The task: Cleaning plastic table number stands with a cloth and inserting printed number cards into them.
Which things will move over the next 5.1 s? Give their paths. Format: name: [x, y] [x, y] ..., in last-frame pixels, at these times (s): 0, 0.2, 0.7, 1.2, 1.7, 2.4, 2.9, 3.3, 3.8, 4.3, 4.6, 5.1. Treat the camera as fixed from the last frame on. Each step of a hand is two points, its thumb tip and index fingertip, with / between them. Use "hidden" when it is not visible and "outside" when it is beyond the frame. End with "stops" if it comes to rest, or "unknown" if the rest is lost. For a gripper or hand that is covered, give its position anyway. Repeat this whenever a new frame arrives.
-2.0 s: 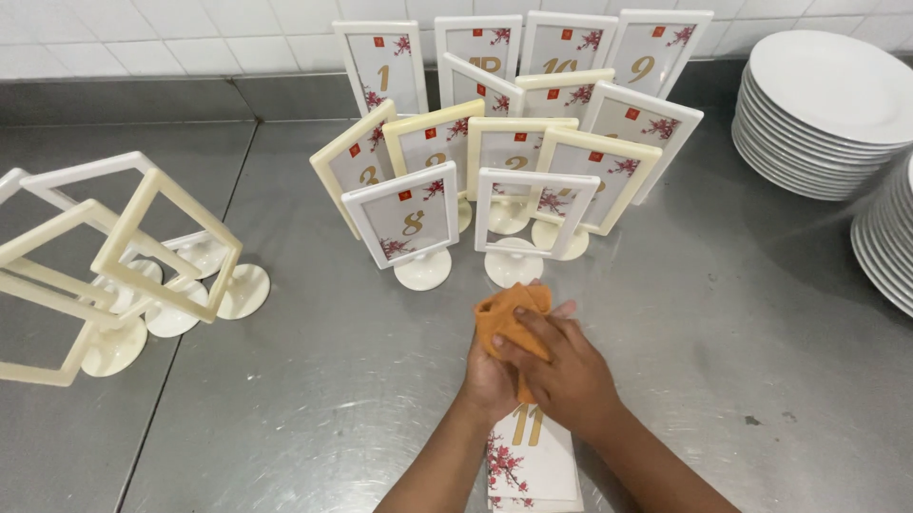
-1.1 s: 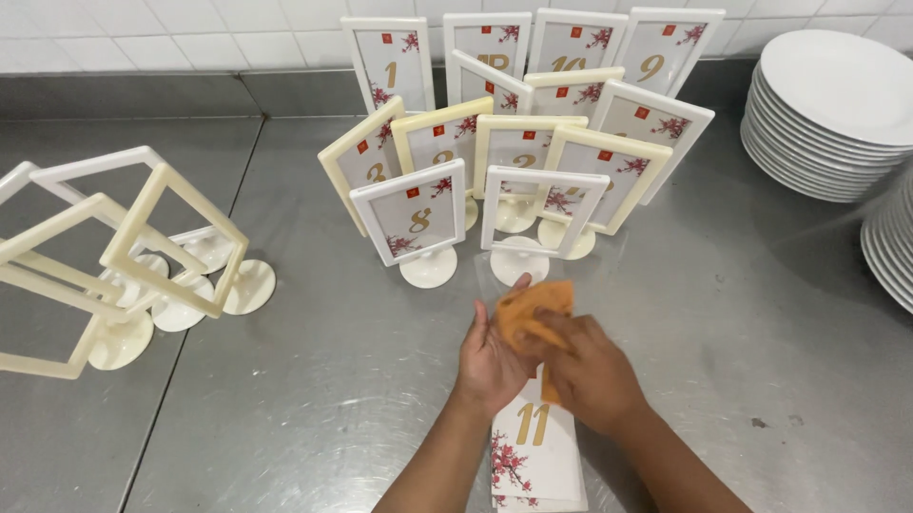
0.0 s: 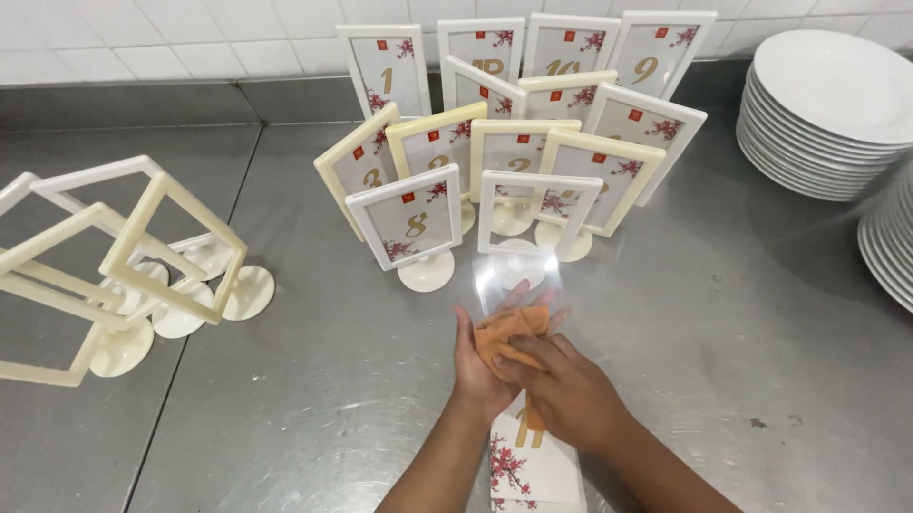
orange cloth: [509, 335] [569, 291] [579, 283] [545, 305] [529, 315] [637, 337] [637, 337] [637, 337] [612, 300] [545, 302] [553, 296] [560, 294]
clear plastic sheet: [519, 295] [528, 318] [541, 318] [521, 319] [503, 313] [515, 323] [517, 319] [518, 319] [512, 312] [526, 322] [530, 323] [535, 321]
left hand: [454, 303]/[529, 282] [474, 308]/[551, 294] [496, 318]/[551, 299] [474, 308]/[541, 291] [457, 294]/[491, 265] [499, 309]/[507, 280] [465, 312]/[518, 273] [461, 304]/[519, 275] [441, 303]/[499, 267] [484, 316]/[546, 296] [483, 318]/[550, 296] [493, 323]/[561, 310]
right hand: [528, 378]/[496, 362] [578, 334]/[561, 309] [596, 334]/[574, 297] [565, 349]/[538, 322] [564, 359]/[525, 344] [549, 350]/[551, 303] [525, 374]/[518, 339] [513, 380]/[503, 342] [613, 335]/[617, 304] [555, 351]/[535, 327] [570, 349]/[544, 314] [576, 340]/[548, 310]

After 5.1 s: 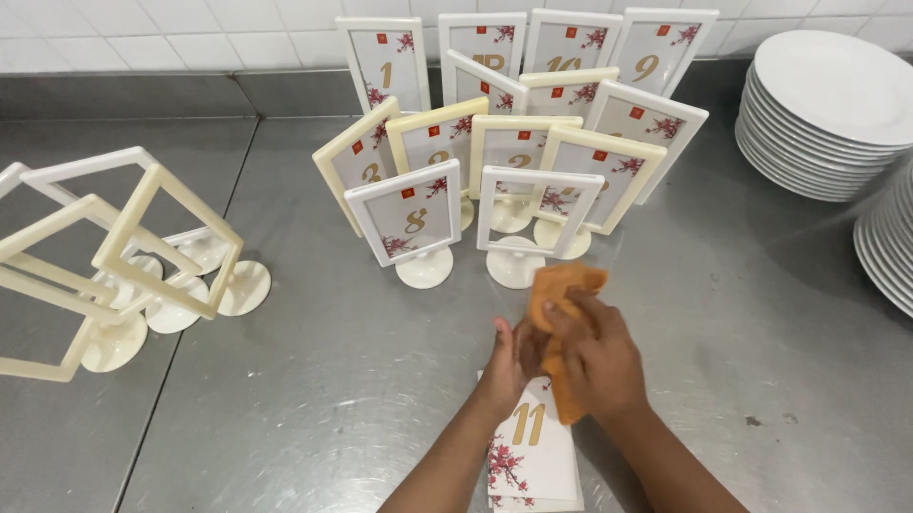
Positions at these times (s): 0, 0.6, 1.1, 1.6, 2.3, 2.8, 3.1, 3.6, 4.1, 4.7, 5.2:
orange cloth: [562, 292] [582, 282] [561, 293] [540, 307] [512, 339] [543, 304] [583, 281] [529, 315] [600, 291] [612, 338] [612, 338]
clear plastic sheet: [536, 319] [544, 313] [526, 311] [507, 321] [521, 315] [532, 322] [548, 322] [509, 315] [523, 309] [573, 312] [652, 290]
left hand: [494, 321]/[563, 309] [499, 320]/[559, 301] [478, 299]/[534, 276] [454, 298]/[517, 271] [468, 303]/[527, 276] [492, 310]/[559, 302] [517, 322]/[565, 304] [468, 295]/[511, 269] [501, 310]/[519, 279] [517, 313]/[524, 303] [491, 250]/[458, 223]
right hand: [577, 339]/[550, 308] [591, 324]/[576, 291] [580, 334]/[559, 303] [565, 350]/[537, 326] [536, 377]/[505, 364] [567, 352]/[533, 330] [601, 331]/[583, 295] [557, 353]/[525, 334] [586, 319]/[600, 304] [625, 311]/[620, 304] [645, 306]/[644, 291]

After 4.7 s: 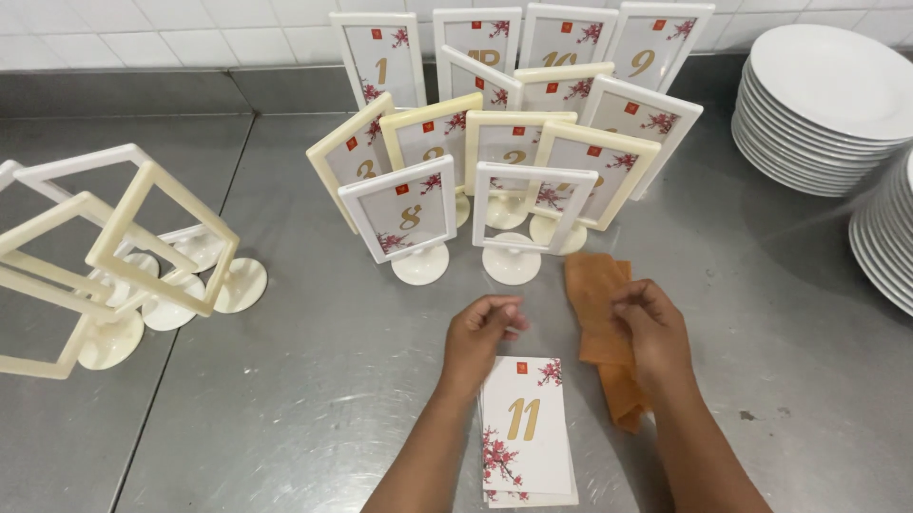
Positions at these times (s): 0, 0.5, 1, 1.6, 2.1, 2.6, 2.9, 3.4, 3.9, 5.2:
clear plastic sheet: [568, 308] [647, 286] [662, 286] [669, 291] [654, 277] [649, 230] [596, 237] [558, 257] [536, 263] hidden
white plastic frame stand: [529, 209] [526, 210] [504, 253] [496, 279] [504, 276] [525, 269] [523, 265] [530, 267] [525, 270] [533, 214]
left hand: [512, 309]/[519, 299] [486, 247]/[453, 219] [426, 270]/[432, 256] [414, 283]/[424, 273] [431, 284]/[440, 276] [453, 289]/[458, 277] [459, 287]/[461, 276] [462, 288]/[465, 278] [477, 297]/[474, 285] [494, 318]/[488, 290]
right hand: [620, 307]/[615, 300] [639, 301]/[639, 286] [648, 284]/[661, 278] [661, 265]/[671, 261] [639, 264]/[651, 264] [636, 238]/[645, 235] [604, 241]/[602, 236] [618, 231]/[690, 170] [605, 232]/[601, 227] [553, 241]/[560, 233]

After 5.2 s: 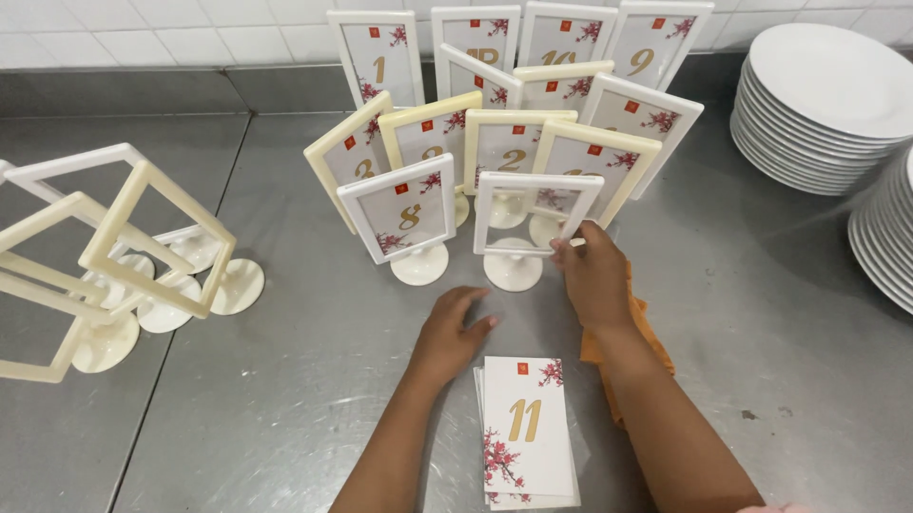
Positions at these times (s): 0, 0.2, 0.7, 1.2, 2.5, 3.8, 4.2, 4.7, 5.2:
orange cloth: [642, 342] [642, 342] [642, 342] [642, 342] [547, 293] [508, 318] [480, 347] [486, 341] [504, 322]
number 11 card: [525, 423] [525, 423] [518, 410] [528, 371] [514, 345] [473, 319] [488, 319] [505, 323] [529, 344]
left hand: [494, 320]/[488, 291] [510, 359]/[497, 331] [504, 361]/[501, 350] [503, 334]/[526, 317] [479, 322]/[527, 305] [433, 302]/[489, 279] [435, 306]/[497, 292] [441, 313]/[508, 317] [484, 317]/[543, 306]
right hand: [553, 242]/[560, 234] [555, 290]/[572, 267] [553, 368]/[556, 359] [571, 324]/[568, 310] [556, 345]/[531, 312] [543, 364]/[507, 340] [515, 376]/[480, 362] [518, 375]/[485, 364] [528, 363]/[494, 346]

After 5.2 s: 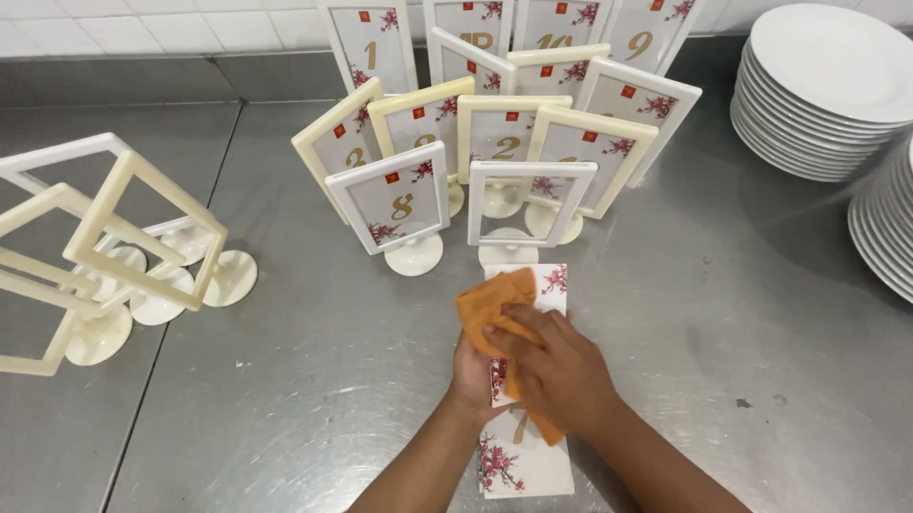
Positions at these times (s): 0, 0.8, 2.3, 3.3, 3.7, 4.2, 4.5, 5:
orange cloth: [494, 305] [532, 284] [513, 302] [545, 281] [495, 305] [605, 259] [626, 302] [626, 302]
number 11 card: [525, 331] [508, 327] [475, 307] [518, 331] [484, 316] [498, 312] [494, 302] [491, 300]
left hand: [480, 304]/[540, 293] [472, 300]/[521, 286] [432, 295]/[483, 272] [488, 308]/[545, 297] [444, 295]/[506, 278] [454, 294]/[502, 271] [456, 295]/[492, 275] [447, 312]/[517, 281]
right hand: [525, 350]/[490, 333] [551, 330]/[523, 300] [538, 342]/[509, 319] [568, 322]/[542, 291] [528, 353]/[490, 330] [590, 287]/[608, 278] [531, 343]/[526, 288] [478, 397]/[474, 327]

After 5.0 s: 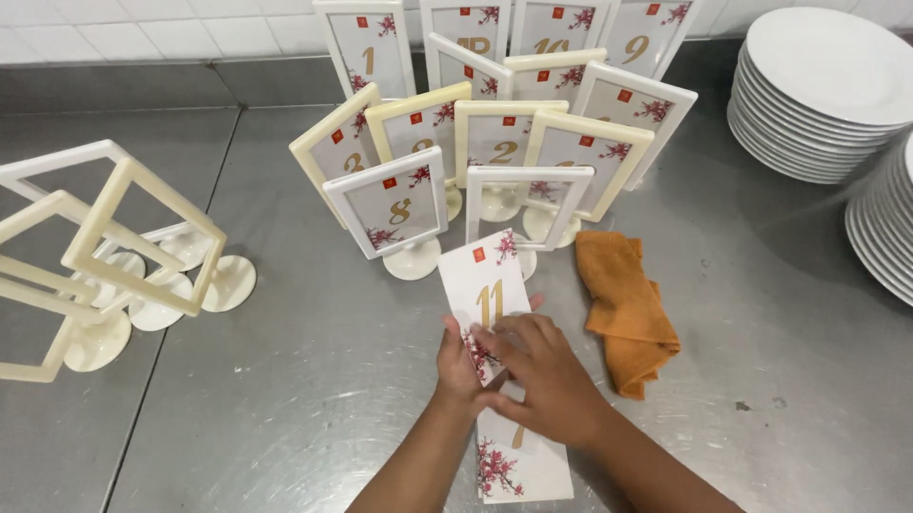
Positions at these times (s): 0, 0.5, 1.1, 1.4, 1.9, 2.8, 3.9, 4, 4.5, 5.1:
orange cloth: [626, 311] [603, 265] [472, 312] [540, 268] [535, 270] [475, 312] [473, 316] [503, 294] [510, 288] [541, 268]
number 11 card: [489, 304] [477, 302] [504, 309] [514, 321] [508, 318] [483, 300] [485, 299] [480, 306] [503, 322] [520, 333]
left hand: [445, 316]/[516, 284] [425, 298]/[482, 264] [473, 314]/[504, 306] [479, 307]/[536, 298] [471, 304]/[532, 286] [437, 298]/[491, 291] [439, 303]/[492, 298] [445, 298]/[498, 275] [460, 303]/[522, 285] [497, 312]/[550, 307]
right hand: [477, 401]/[473, 331] [599, 315]/[609, 277] [506, 366]/[468, 341] [559, 324]/[539, 284] [559, 328]/[536, 288] [519, 367]/[477, 338] [519, 362]/[480, 339] [536, 349]/[507, 314] [539, 345]/[506, 311] [562, 328]/[537, 288]

